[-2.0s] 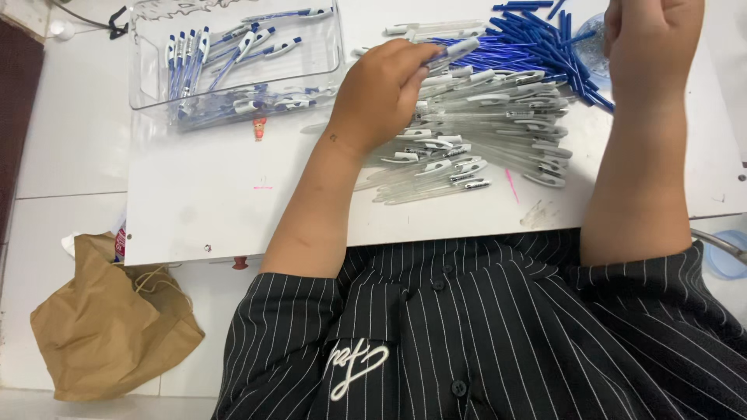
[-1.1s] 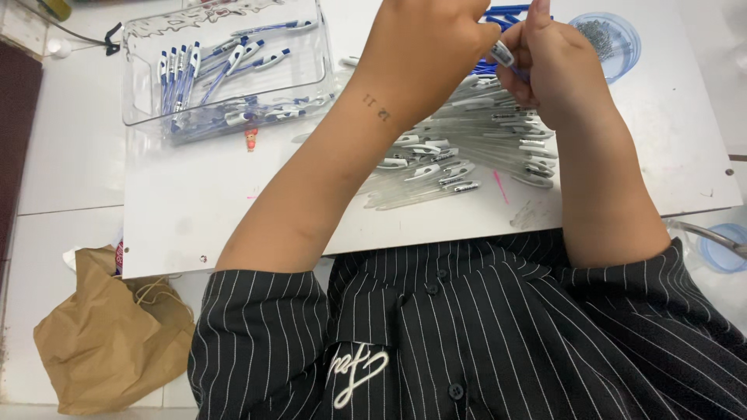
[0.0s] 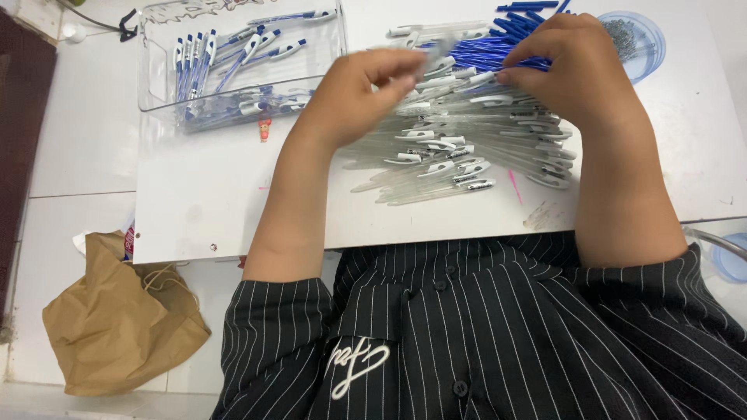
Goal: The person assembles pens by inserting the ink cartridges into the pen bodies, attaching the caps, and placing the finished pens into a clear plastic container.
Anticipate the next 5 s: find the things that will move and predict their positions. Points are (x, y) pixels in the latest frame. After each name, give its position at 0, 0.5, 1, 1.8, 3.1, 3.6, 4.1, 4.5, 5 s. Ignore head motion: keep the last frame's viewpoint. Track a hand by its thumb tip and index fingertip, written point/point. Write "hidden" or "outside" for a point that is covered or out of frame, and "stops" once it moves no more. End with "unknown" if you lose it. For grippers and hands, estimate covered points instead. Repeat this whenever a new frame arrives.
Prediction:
clear pen barrel with white clip: (430, 61) (397, 57) stops
clear pen with white clip: (268, 56) (268, 56) (268, 56) (268, 56) (436, 38) (464, 78) (466, 89) (472, 87) (451, 76)
dark blue pen plunger tube: hidden hidden hidden hidden hidden (510, 58) (509, 70) (515, 70) (574, 33)
left hand: (409, 82)/(431, 59) (407, 139)/(421, 122) (285, 40)/(304, 30) (263, 43)/(280, 33) (425, 60)/(451, 9) (451, 92)/(472, 69) (456, 102)/(471, 83) (458, 100)/(477, 77) (437, 88)/(458, 64)
right hand: (499, 75)/(505, 64) (520, 66)/(522, 62) (560, 86)/(555, 71) (566, 71)/(566, 65) (546, 27)/(552, 11) (519, 53)/(517, 52) (515, 62)/(515, 69) (526, 58)/(520, 74) (608, 2)/(587, 50)

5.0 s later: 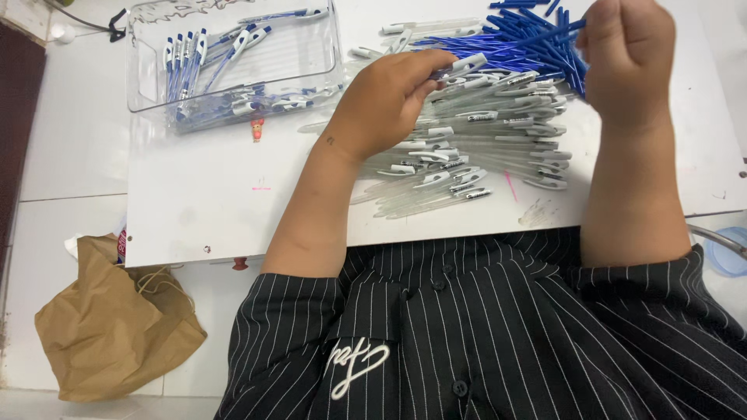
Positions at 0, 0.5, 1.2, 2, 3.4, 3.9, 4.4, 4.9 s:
clear pen with white clip: (446, 72) (448, 83) (438, 80) (447, 81) (526, 62) (439, 77) hidden hidden
clear pen with white clip: (229, 57) (229, 57) (229, 57) (229, 57) (229, 57) (229, 57) (229, 57) (242, 39)
dark blue pen plunger tube: (567, 28) (564, 28) (599, 71) hidden hidden hidden hidden hidden
thin blue ink refill: (519, 44) (515, 53) (509, 57) (503, 60) hidden hidden hidden hidden
left hand: (431, 85)/(452, 60) (440, 90)/(479, 59) (421, 90)/(463, 62) (424, 92)/(472, 63) (481, 55)/(518, 54) (423, 82)/(445, 66) (356, 26)/outside (217, 67)/(241, 62)
right hand: outside/(580, 46) outside/(580, 37) (618, 56)/(629, 69) (527, 60)/(522, 58) outside/(531, 59) outside/(627, 8) outside/(651, 35) (603, 3)/(608, 18)

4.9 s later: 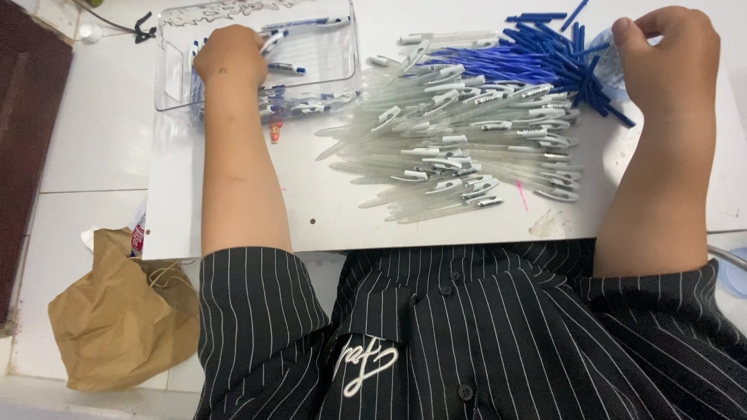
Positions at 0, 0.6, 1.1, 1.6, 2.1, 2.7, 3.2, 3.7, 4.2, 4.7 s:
clear pen with white clip: (266, 47) (461, 69) (459, 82) (453, 78) (439, 72) (440, 77) (486, 87) (444, 58) (441, 55) (508, 86)
dark blue pen plunger tube: hidden (516, 50) (511, 71) (521, 62) (576, 34) (593, 50) hidden hidden hidden hidden
left hand: (241, 72)/(264, 68) (463, 81)/(438, 97) (462, 93)/(435, 108) (456, 88)/(456, 83) (441, 79)/(441, 74) (442, 84)/(441, 76) (458, 65)/(486, 70) (425, 55)/(446, 44) (420, 59)/(439, 45) (481, 53)/(499, 66)
right hand: (620, 20)/(625, 35) (529, 55)/(523, 59) (517, 67)/(517, 72) (547, 38)/(553, 70) (582, 34)/(590, 68) (614, 64)/(607, 70) (534, 47)/(499, 82) (534, 63)/(538, 76) (534, 67)/(531, 57) (546, 43)/(506, 81)

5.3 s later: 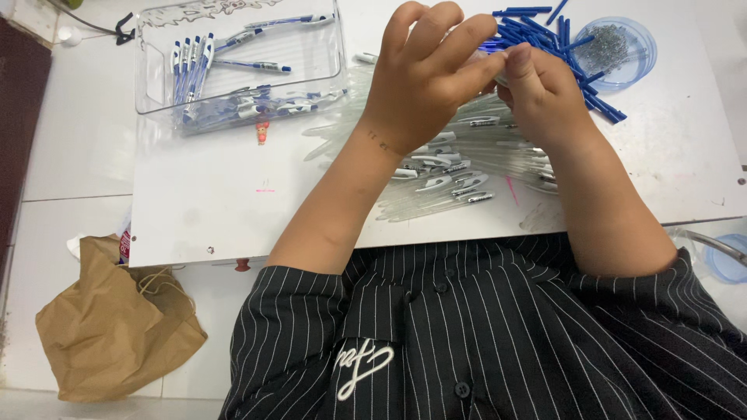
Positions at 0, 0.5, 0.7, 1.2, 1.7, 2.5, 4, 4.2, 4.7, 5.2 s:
clear pen with white clip: (502, 77) (517, 76) (527, 74) (424, 66) hidden hidden hidden hidden hidden hidden
clear pen with white clip: (252, 65) (252, 65) (252, 65) (252, 65) (252, 65) (276, 63) (433, 80) (421, 74) (432, 84) (439, 82)
dark blue pen plunger tube: hidden hidden hidden hidden hidden hidden (509, 60) (567, 29) (547, 37) (596, 56)
thin blue ink refill: hidden hidden hidden hidden hidden hidden hidden (514, 46) (495, 60) (472, 73)
left hand: (491, 39)/(500, 53) (520, 22)/(508, 47) (541, 21)/(524, 45) (412, 72)/(421, 65) (403, 80)/(402, 67) (266, 71)/(280, 64) (438, 90)/(442, 94) (424, 86)/(426, 90) (435, 88)/(464, 65) (428, 88)/(457, 73)
right hand: (519, 48)/(488, 83) (553, 13)/(505, 74) (551, 12)/(513, 73) (600, 5)/(576, 34) (637, 12)/(614, 25) (604, 6)/(615, 31) (536, 42)/(551, 75) (592, 11)/(606, 45) (578, 14)/(571, 46) (624, 44)/(642, 50)

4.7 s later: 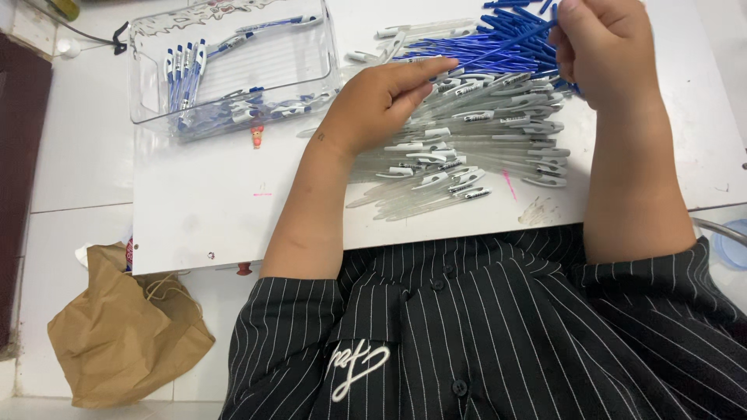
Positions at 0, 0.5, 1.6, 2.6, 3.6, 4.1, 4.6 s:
clear pen with white clip: (423, 84) (430, 81) (428, 81) (502, 70) (405, 106) hidden hidden
dark blue pen plunger tube: (540, 30) (591, 48) hidden hidden hidden hidden hidden
thin blue ink refill: (488, 56) (463, 71) (486, 68) hidden hidden hidden hidden
left hand: (426, 88)/(454, 63) (419, 88)/(448, 71) (426, 90)/(455, 69) (466, 44)/(489, 60) (408, 96)/(403, 69) (290, 84)/(283, 78) (315, 58)/(288, 96)
right hand: (571, 5)/(565, 38) (621, 33)/(639, 39) (513, 57)/(518, 71) (545, 4)/(488, 66) outside/(629, 11) outside/(610, 23) outside/(625, 26)

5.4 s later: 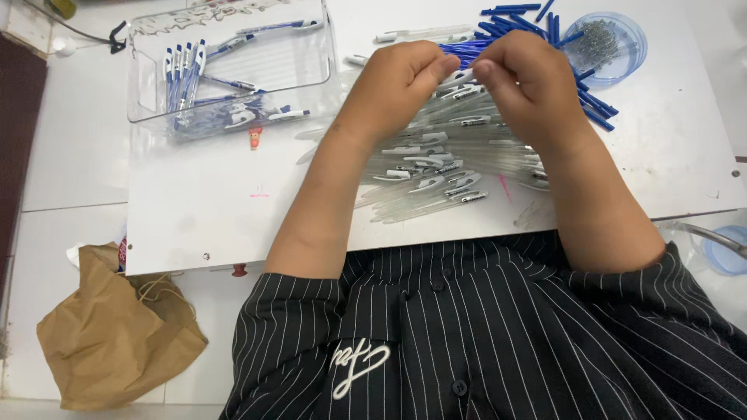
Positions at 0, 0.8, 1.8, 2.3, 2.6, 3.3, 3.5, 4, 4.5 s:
clear pen with white clip: (460, 72) (462, 74) (427, 56) (425, 57) (426, 66) (441, 69) (445, 72) (425, 57) (466, 71)
dark blue pen plunger tube: hidden (508, 54) (558, 18) (566, 41) (589, 61) hidden hidden hidden hidden
thin blue ink refill: hidden hidden hidden hidden hidden hidden (494, 58) (547, 23) hidden
left hand: (456, 58)/(422, 86) (448, 87)/(459, 73) (415, 67)/(427, 52) (411, 71)/(426, 57) (410, 80)/(422, 69) (420, 80)/(437, 64) (426, 81)/(445, 64) (408, 71)/(424, 54) (431, 72)/(459, 64)
right hand: (480, 63)/(481, 71) (512, 37)/(521, 72) outside/(579, 20) (598, 23)/(626, 54) (619, 48)/(627, 62) (537, 40)/(541, 48) (509, 52)/(508, 67) (598, 2)/(607, 34) outside/(533, 50)

